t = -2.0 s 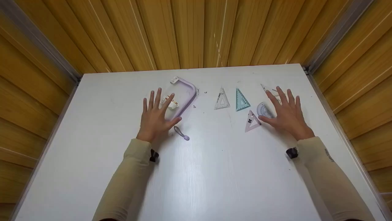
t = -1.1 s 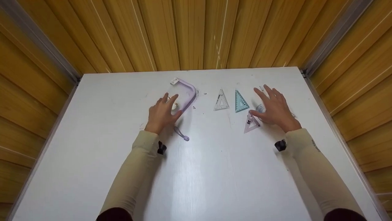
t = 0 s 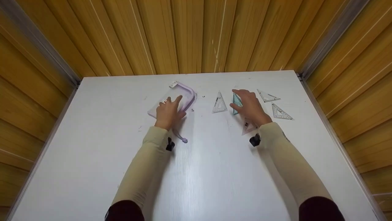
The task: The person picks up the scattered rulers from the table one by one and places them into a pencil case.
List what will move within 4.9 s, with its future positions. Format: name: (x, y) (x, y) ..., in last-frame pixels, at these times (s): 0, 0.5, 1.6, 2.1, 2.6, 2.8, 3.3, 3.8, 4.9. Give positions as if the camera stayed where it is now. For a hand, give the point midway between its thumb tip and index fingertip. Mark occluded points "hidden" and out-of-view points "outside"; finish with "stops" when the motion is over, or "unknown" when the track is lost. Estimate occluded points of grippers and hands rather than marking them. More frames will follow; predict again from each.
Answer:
left hand: (187, 106) (186, 107) (185, 106) (179, 100) (176, 102) (176, 102) (173, 103) stops
right hand: (235, 100) (229, 100) (228, 101) (230, 101) (229, 98) (229, 97) (223, 100) (222, 104) (233, 102)

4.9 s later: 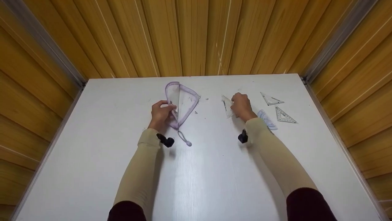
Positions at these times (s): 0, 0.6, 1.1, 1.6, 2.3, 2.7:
clear triangle ruler: (228, 106) (236, 105) (238, 101) (234, 98) (223, 96) (214, 95)
right hand: (236, 104) (244, 105) (247, 100) (243, 97) (231, 94) (222, 94)

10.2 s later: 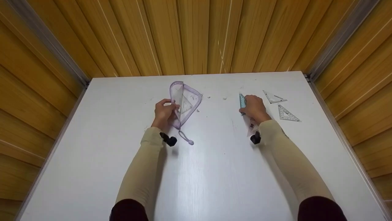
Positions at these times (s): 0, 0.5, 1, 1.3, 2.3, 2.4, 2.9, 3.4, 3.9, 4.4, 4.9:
teal triangle ruler: (243, 103) (243, 103) (244, 104) (245, 105) (247, 103) (247, 101) (249, 99) (248, 98) (244, 97) (237, 96) (232, 95)
right hand: (246, 105) (246, 105) (247, 106) (251, 105) (253, 100) (254, 99) (255, 96) (254, 94) (250, 93) (244, 92) (239, 91)

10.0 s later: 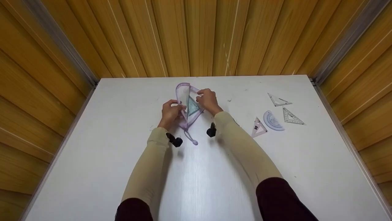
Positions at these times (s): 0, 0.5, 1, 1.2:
right hand: (200, 97) (202, 98) (209, 96) (214, 96)

